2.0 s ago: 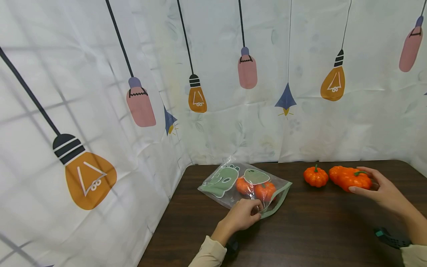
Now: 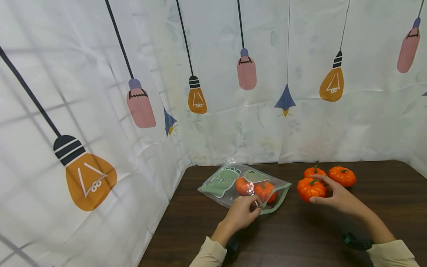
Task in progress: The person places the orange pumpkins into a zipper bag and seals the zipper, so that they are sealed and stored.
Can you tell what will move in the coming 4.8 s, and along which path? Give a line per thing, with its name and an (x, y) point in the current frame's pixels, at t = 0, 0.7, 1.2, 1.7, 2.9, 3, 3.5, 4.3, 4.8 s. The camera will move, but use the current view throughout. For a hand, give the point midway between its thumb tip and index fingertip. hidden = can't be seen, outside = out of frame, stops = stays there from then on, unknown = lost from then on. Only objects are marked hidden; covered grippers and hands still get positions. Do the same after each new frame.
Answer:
small orange pumpkin: (312, 190) (296, 200) (287, 206) (278, 208) (277, 202) (277, 201) (277, 200) (273, 199) (270, 197)
right hand: (308, 188) (292, 198) (282, 205) (274, 206) (270, 201) stops

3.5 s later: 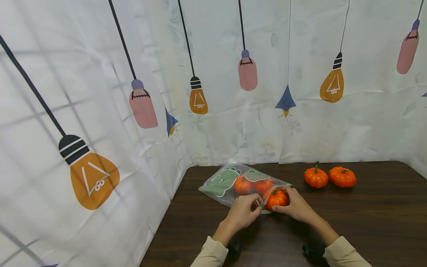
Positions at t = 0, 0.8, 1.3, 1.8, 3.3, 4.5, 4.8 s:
small orange pumpkin: (278, 200) (274, 199) (271, 197) (269, 197) (256, 196) stops
left hand: (257, 209) (256, 209) (257, 209) (257, 210) (258, 210) (262, 216) (263, 217)
right hand: (271, 201) (272, 200) (272, 200) (271, 202) (264, 205) (301, 182) (310, 179)

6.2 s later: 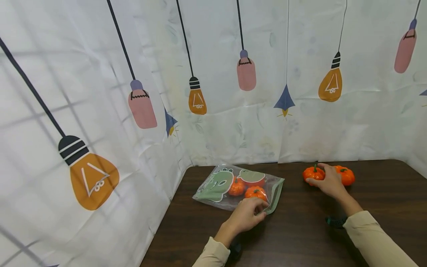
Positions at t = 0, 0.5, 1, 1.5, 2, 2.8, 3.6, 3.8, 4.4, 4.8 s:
small orange pumpkin: (314, 175) (313, 175) (313, 176) (314, 177) (314, 179) (313, 184) (314, 188) (314, 188) (309, 188) (304, 188)
right hand: (309, 173) (310, 176) (311, 179) (311, 180) (311, 182) (311, 186) (311, 191) (311, 192) (306, 191) (301, 190)

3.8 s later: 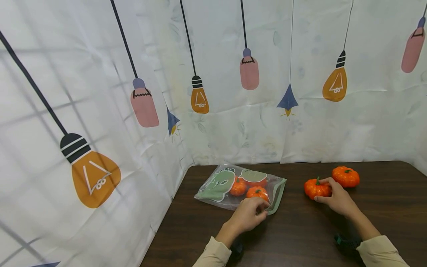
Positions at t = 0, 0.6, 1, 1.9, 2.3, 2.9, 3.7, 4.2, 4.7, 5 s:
small orange pumpkin: (317, 189) (312, 189) (307, 188) (288, 196) (283, 200) (279, 203) (274, 201) (270, 199) (265, 197) (261, 195)
right hand: (313, 193) (309, 192) (303, 191) (285, 198) (278, 201) (274, 204) (271, 202) (267, 200) stops

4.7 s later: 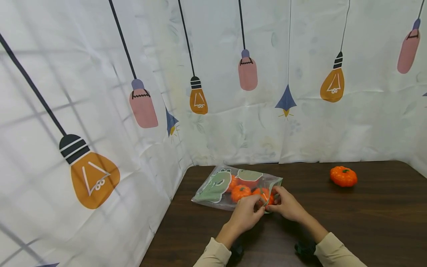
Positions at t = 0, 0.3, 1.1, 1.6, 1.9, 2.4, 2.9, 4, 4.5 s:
right hand: (262, 201) (263, 201) (264, 202) (280, 190) (296, 182) (325, 176) (348, 178) (352, 179) (346, 177)

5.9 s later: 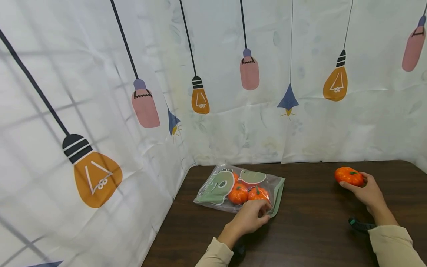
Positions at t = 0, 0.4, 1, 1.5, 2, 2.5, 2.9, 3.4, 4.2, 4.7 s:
small orange pumpkin: (350, 177) (348, 179) (346, 179) (342, 181) (327, 179) (312, 181) (302, 187) (293, 191) (285, 192) (281, 191)
right hand: (352, 178) (350, 180) (348, 180) (343, 182) (327, 180) (310, 182) (300, 187) (290, 192) (281, 193) (278, 193)

